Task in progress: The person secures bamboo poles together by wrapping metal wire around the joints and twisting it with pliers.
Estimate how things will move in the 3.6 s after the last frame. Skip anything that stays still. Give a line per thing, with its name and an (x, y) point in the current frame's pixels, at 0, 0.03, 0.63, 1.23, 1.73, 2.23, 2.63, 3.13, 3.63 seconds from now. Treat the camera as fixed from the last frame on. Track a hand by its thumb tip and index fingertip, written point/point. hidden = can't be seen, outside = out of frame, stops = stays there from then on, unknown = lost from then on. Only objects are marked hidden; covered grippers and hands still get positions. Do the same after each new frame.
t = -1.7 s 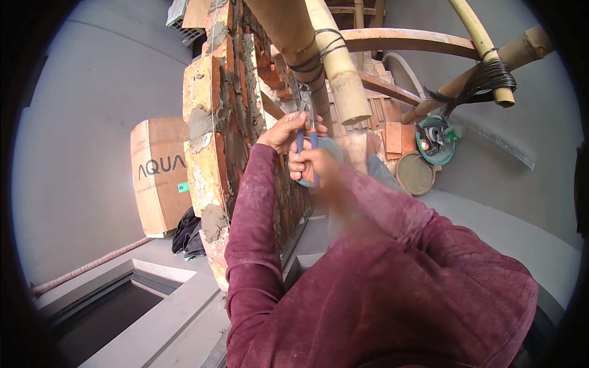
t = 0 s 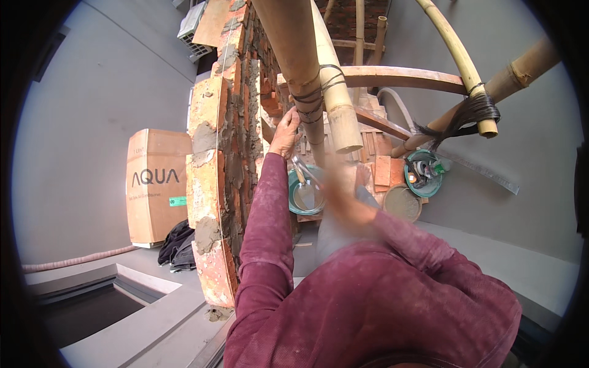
blue-handled pliers: (309, 174) (314, 178) (321, 140) (329, 135) (381, 180) (525, 124) (388, 202) (381, 196) (481, 146)
left hand: (296, 112)/(296, 108) (299, 113)/(297, 107) (275, 160)/(289, 159) (189, 86)/(211, 66) outside outside outside outside (282, 10)/outside
right hand: (338, 215)/(325, 184) (342, 218)/(329, 189) (344, 157)/(341, 150) (359, 144)/(352, 136) (393, 202)/(393, 189) (498, 133)/(501, 130) (407, 219)/(409, 212) (392, 225)/(388, 219) (471, 157)/(480, 150)

